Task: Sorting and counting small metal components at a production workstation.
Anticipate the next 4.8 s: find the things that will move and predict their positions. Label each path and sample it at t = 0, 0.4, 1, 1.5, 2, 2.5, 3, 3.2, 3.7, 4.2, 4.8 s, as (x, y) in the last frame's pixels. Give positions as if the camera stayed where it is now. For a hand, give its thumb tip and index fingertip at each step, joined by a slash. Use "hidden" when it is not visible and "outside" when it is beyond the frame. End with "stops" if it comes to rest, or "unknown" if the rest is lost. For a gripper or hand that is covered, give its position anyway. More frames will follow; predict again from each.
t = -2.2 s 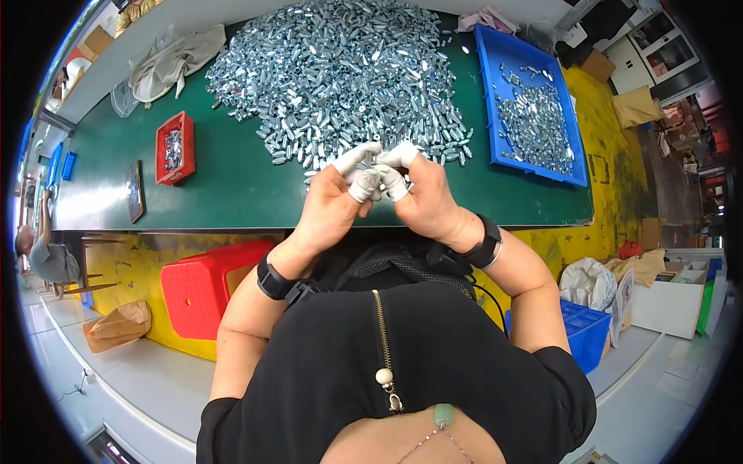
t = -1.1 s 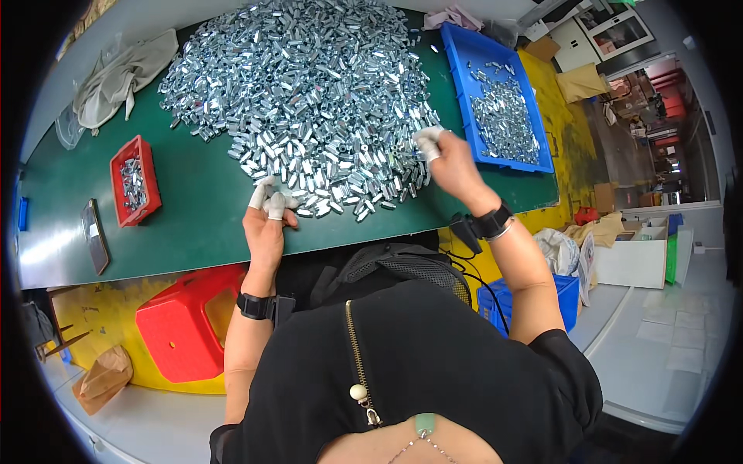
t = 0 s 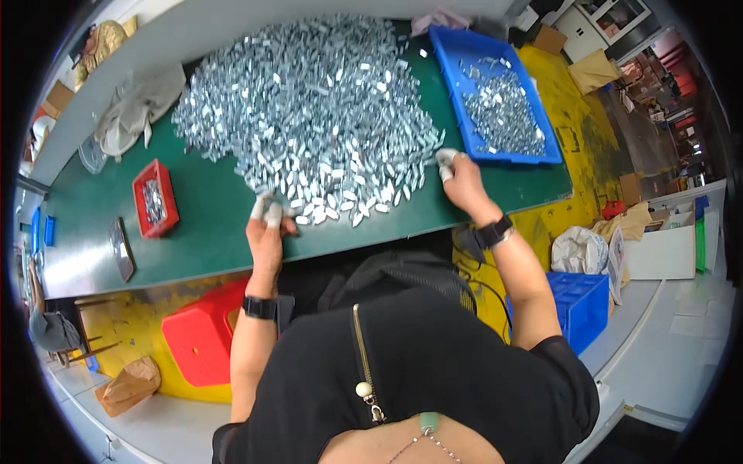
small gray metal ring gauge: (273, 205) (316, 202) (312, 207) (342, 193) (339, 195) (341, 195) (342, 195) (342, 192) (339, 190) (339, 195) (337, 200)
left hand: (276, 208)/(273, 192) (321, 197)/(317, 174) (321, 205)/(319, 187) (344, 196)/(363, 185) (352, 208)/(350, 176) (352, 205)/(356, 178) (352, 201)/(358, 184) (353, 200)/(357, 183) (349, 196)/(352, 179) (352, 200)/(354, 185) (352, 208)/(354, 186)
right hand: (444, 170)/(439, 158) (412, 178)/(410, 163) (420, 181)/(422, 174) (359, 195)/(354, 181) (355, 199)/(352, 185) (357, 198)/(351, 187) (357, 198)/(352, 186) (357, 196)/(352, 184) (354, 193)/(349, 182) (354, 196)/(350, 186) (357, 203)/(351, 192)

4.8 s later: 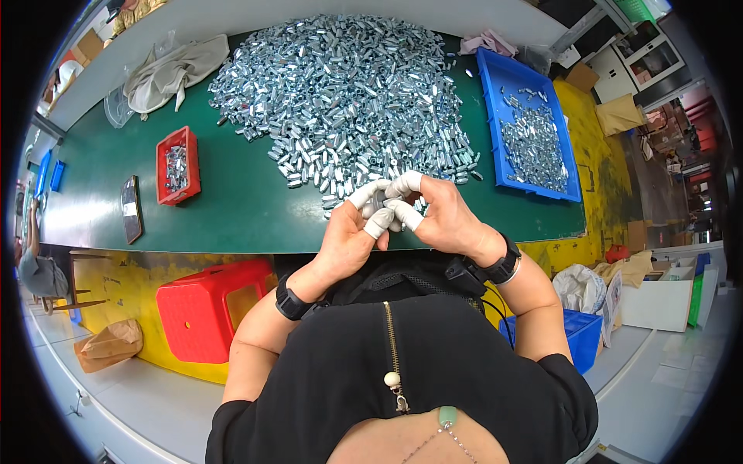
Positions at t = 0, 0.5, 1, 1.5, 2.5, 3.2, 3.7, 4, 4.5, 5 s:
small gray metal ring gauge: (377, 200) (393, 202) (383, 189) (411, 186) hidden (404, 203) (426, 195) (424, 202) (387, 199) (382, 198)
small silver threaded pin: (388, 198) (405, 201) (395, 189) (419, 187) hidden hidden (444, 197) (432, 196) (411, 195) (388, 194)
left hand: (392, 210)/(395, 188) (401, 211)/(409, 199) (395, 204)/(391, 166) (421, 200)/(420, 166) (360, 209)/(365, 242) (400, 190)/(408, 209) (420, 183)/(439, 198) (437, 207)/(437, 192) (398, 207)/(398, 178) (398, 217)/(390, 169)
right hand: (397, 206)/(394, 194) (408, 207)/(410, 202) (410, 181)/(397, 183) (426, 183)/(416, 184) (377, 244)/(376, 239) (437, 188)/(434, 172) (449, 202)/(452, 194) (437, 212)/(437, 199) (405, 203)/(402, 198) (392, 195)/(394, 197)

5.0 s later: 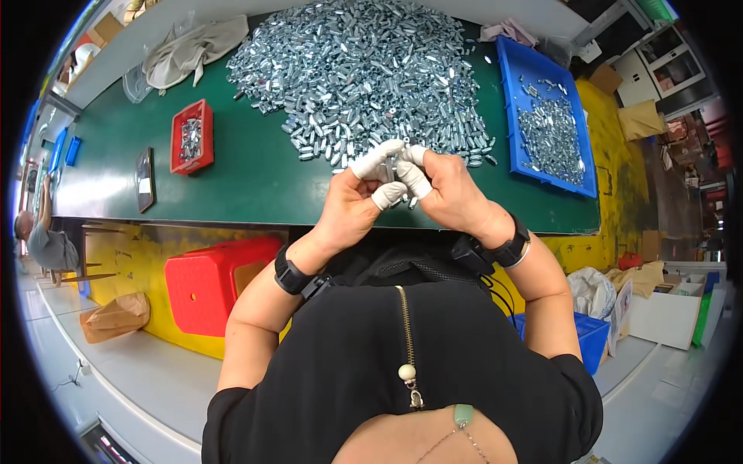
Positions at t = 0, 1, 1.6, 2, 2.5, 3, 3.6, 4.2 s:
small gray metal ring gauge: (389, 169) (331, 166) (385, 165) (381, 168) (371, 169) (386, 172) (334, 151) (342, 164)
small silver threaded pin: hidden hidden (410, 158) (390, 163) (393, 164) (396, 165) hidden hidden
left hand: (404, 189)/(399, 141) (337, 164)/(336, 152) (379, 164)/(392, 169) (380, 167)/(399, 160) (384, 177)/(385, 145) (392, 183)/(390, 148) (335, 147)/(343, 142) (344, 165)/(350, 155)
right hand: (399, 166)/(402, 170) (527, 139)/(532, 131) (423, 158)/(418, 151) (400, 165)/(393, 156) (388, 156)/(380, 149) (400, 165)/(401, 164) (534, 138)/(536, 132) (488, 146)/(488, 140)

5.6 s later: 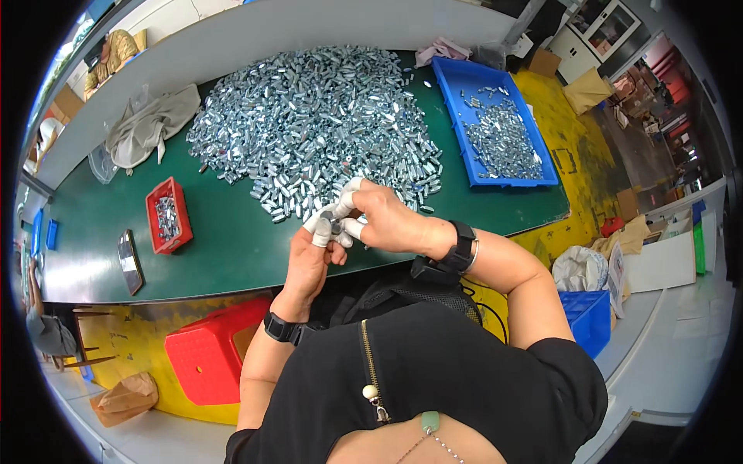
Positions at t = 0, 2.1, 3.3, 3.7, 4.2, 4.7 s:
small gray metal ring gauge: (332, 223) (325, 221) (338, 225) (337, 225) (339, 225) (346, 215)
small silver threaded pin: hidden (439, 167) hidden hidden (344, 220) (352, 214)
left hand: (329, 222)/(341, 210) (327, 217)/(333, 209) (348, 229)/(353, 208) (345, 233)/(348, 208) (353, 232)/(345, 201) (357, 224)/(349, 191)
right hand: (346, 222)/(337, 214) (445, 169)/(444, 157) (352, 221)/(344, 213) (351, 223)/(343, 212) (352, 221)/(347, 216) (363, 216)/(359, 214)

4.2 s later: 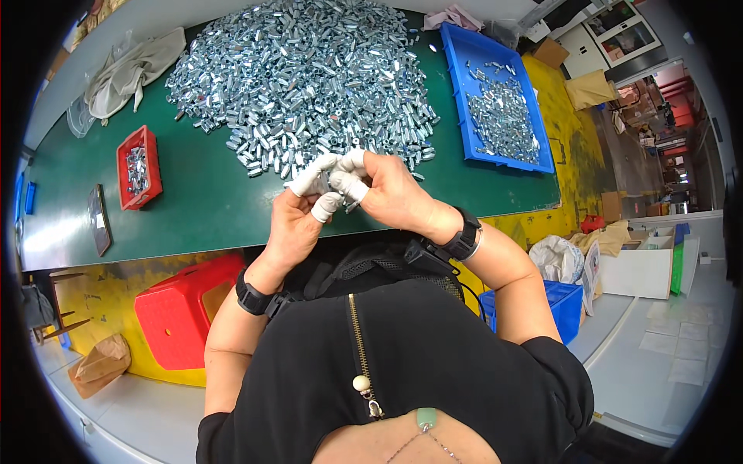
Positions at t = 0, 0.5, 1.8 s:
small gray metal ring gauge: (324, 183) (333, 173) (231, 191)
left hand: (339, 193)/(333, 157) (345, 184)/(339, 147) (241, 187)/(232, 166)
right hand: (339, 181)/(334, 175) (352, 176)/(347, 173) (452, 174)/(454, 161)

